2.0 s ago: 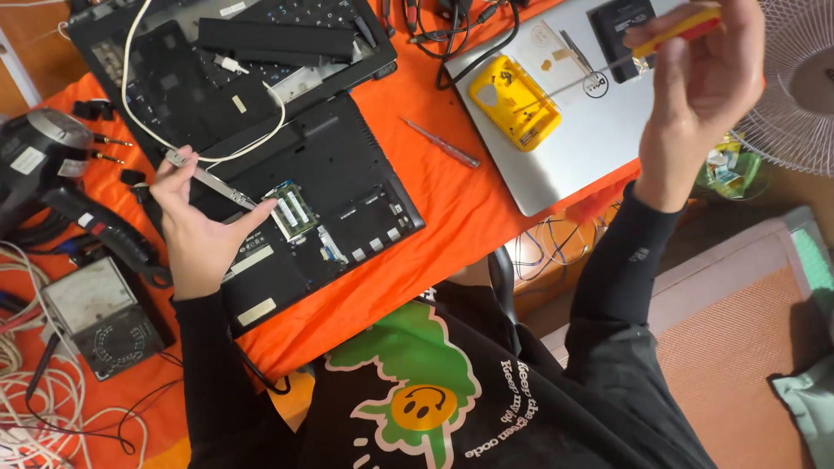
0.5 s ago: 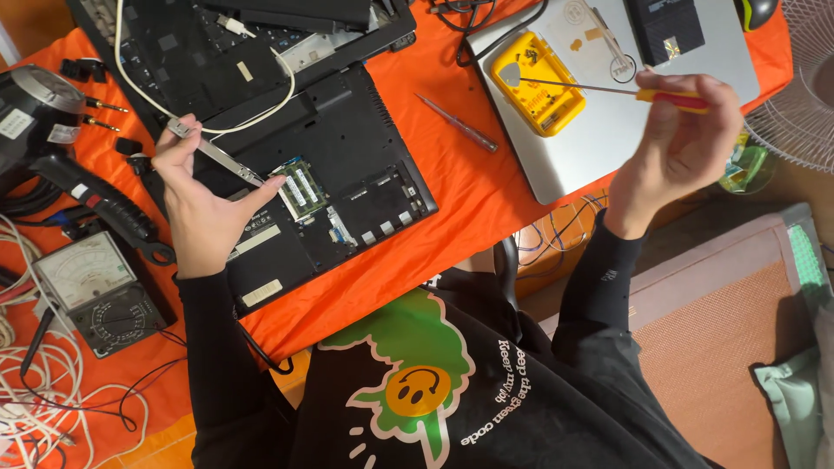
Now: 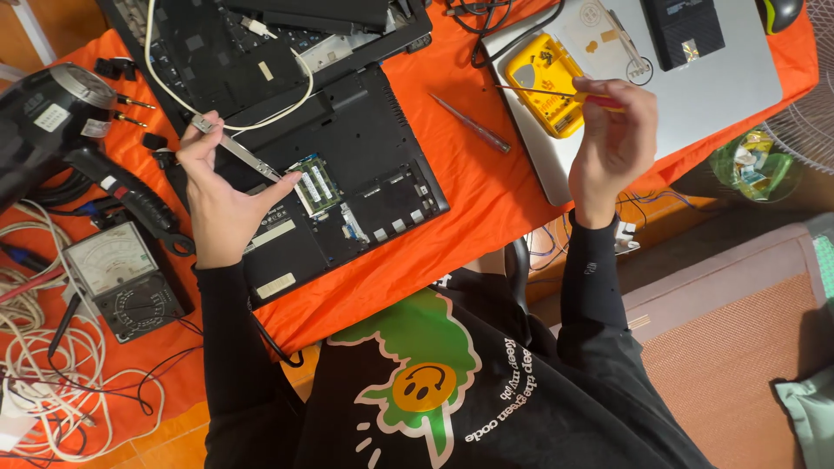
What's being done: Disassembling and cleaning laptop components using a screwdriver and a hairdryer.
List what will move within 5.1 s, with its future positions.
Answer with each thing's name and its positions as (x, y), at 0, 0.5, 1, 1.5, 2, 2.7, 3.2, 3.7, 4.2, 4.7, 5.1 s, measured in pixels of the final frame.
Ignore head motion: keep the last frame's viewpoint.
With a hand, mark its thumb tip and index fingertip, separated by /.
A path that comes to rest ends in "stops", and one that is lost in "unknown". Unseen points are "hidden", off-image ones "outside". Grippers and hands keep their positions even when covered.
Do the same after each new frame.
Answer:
red and yellow screwdriver: (563, 94) (557, 98) (623, 110) (662, 128) (672, 130) (446, 121) (462, 139) stops
light grey SSD: (241, 152) (243, 155) (240, 153) (241, 152) (238, 148) (272, 161) (320, 125) (333, 134) (331, 127) (343, 114) (335, 89)
dark metal drive caddy: (237, 150) (239, 153) (236, 151) (237, 151) (234, 146) (265, 163) (314, 117) (328, 125) (327, 118) (340, 105) (332, 80)
left hand: (298, 172)/(219, 139) (297, 174)/(219, 135) (297, 173)/(219, 140) (296, 171)/(221, 139) (295, 167)/(217, 135) (315, 185)/(237, 130) (336, 239)/(230, 164) (272, 202)/(284, 163) (264, 228)/(277, 191) (244, 330)/(246, 285) (272, 353)/(191, 272)
right hand: (592, 100)/(610, 89) (585, 102)/(600, 89) (663, 118)/(691, 111) (708, 141)/(739, 131) (720, 142)/(755, 134) (458, 155)/(466, 141) (318, 147)/(306, 136) (326, 153)/(313, 143) (328, 146)/(314, 137) (336, 134)/(322, 127) (328, 104)/(310, 92)

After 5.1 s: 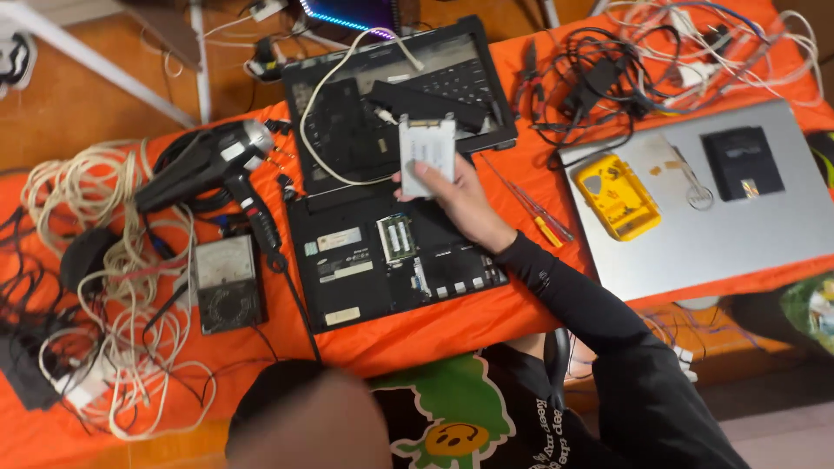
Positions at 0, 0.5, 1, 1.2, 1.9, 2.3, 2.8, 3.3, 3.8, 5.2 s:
light grey SSD: (427, 158) (416, 216) (371, 213) (389, 223) (398, 233) (402, 233) (401, 232) (401, 231) (403, 228) (405, 215)
dark metal drive caddy: (427, 151) (414, 213) (370, 210) (384, 223) (395, 231) (399, 231) (398, 230) (398, 230) (395, 228) (381, 214)
left hand: (340, 323)/(309, 243) (387, 229)/(388, 167) (349, 200)/(357, 164) (382, 213)/(371, 168) (406, 234)/(397, 185) (405, 233)/(400, 186) (404, 232)/(400, 186) (404, 232)/(400, 187) (401, 227)/(400, 184) (388, 216)/(375, 171)
right hand: (420, 166)/(408, 156) (442, 185)/(399, 204) (404, 241)/(410, 189) (390, 273)/(392, 183) (400, 279)/(398, 187) (402, 281)/(401, 189) (403, 281)/(402, 189) (403, 282)/(403, 188) (400, 276)/(408, 185) (399, 249)/(423, 172)

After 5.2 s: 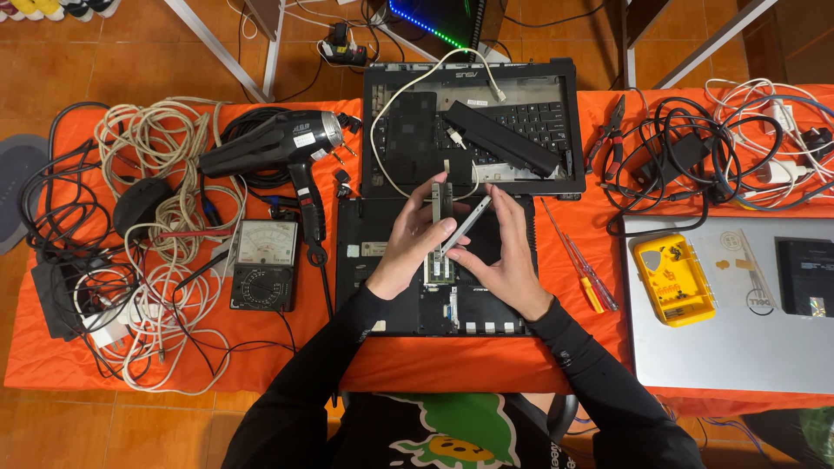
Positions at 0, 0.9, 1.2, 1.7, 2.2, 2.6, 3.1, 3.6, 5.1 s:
light grey SSD: (465, 225) (467, 222) (468, 223) (456, 205) (267, 171) (254, 152) (373, 192) (389, 229) (389, 229)
dark metal drive caddy: (440, 219) (442, 215) (443, 217) (420, 198) (231, 167) (237, 163) (219, 161) (205, 154) (343, 158)
black hair dryer: (274, 145) (274, 145) (274, 145) (274, 145) (274, 145) (274, 145) (274, 145) (274, 145) (484, 180)
left hand: (449, 223)/(444, 175) (453, 229)/(444, 172) (453, 230)/(442, 174) (437, 221)/(426, 158) (246, 194)/(296, 157) (274, 177)/(193, 138) (216, 180)/(188, 129) (168, 182)/(151, 135) (316, 167)/(319, 118)
right hand: (448, 257)/(494, 187) (451, 254)/(495, 185) (451, 255)/(495, 187) (450, 250)/(503, 179) (403, 197)/(397, 169) (300, 143)/(301, 135) (387, 173)/(392, 154) (327, 167)/(342, 150) (479, 238)/(490, 213)

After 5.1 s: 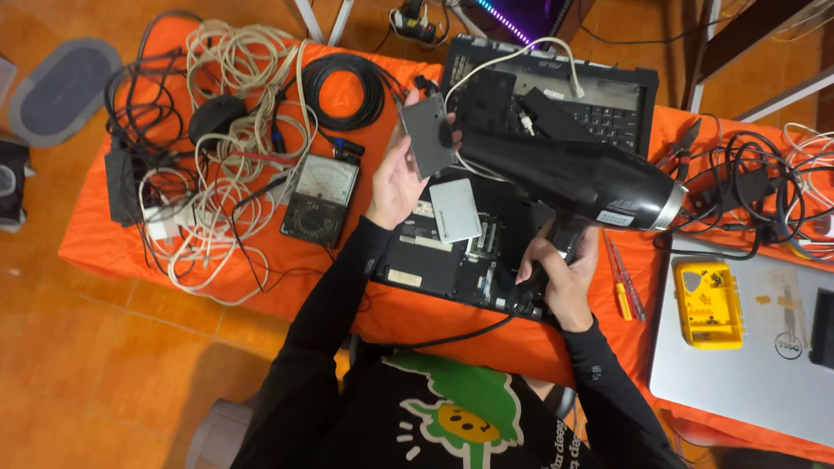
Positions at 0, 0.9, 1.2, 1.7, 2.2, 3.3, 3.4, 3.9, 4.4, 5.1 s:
black hair dryer: (573, 180) (551, 184) (564, 184) (573, 181) (574, 183) (563, 186) stops
left hand: (404, 137)/(415, 93) (403, 139)/(401, 100) (411, 145)/(402, 101) (402, 138)/(407, 98) (405, 140)/(413, 103) (417, 151)/(401, 109) (417, 150)/(401, 108) (418, 153)/(404, 111) (416, 154)/(406, 114) (415, 156)/(408, 117)
right hand: (540, 240)/(558, 218) (538, 237)/(538, 239) (543, 236)/(543, 235) (543, 235)/(544, 237) (543, 237)/(543, 239) (536, 240)/(538, 243) stops

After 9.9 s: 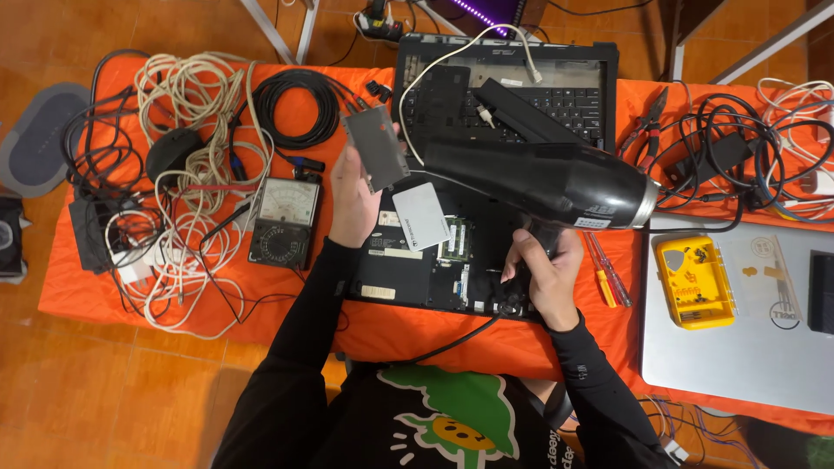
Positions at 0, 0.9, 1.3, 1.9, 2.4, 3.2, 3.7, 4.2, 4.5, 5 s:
dark metal drive caddy: (377, 149) (375, 149) (379, 147) (378, 148) (377, 148) (378, 150) (365, 138) (389, 153) stops
black hair dryer: (541, 181) (536, 181) (541, 179) (549, 179) (546, 180) (538, 185) (524, 187) (528, 187) (527, 184) (521, 185)
left hand: (349, 152)/(380, 126) (348, 151)/(382, 130) (355, 149)/(386, 129) (353, 152)/(380, 125) (351, 153)/(381, 126) (361, 159)/(374, 123) (379, 159)/(342, 109) (379, 163)/(393, 133) (389, 164)/(396, 129) (389, 163)/(399, 130)

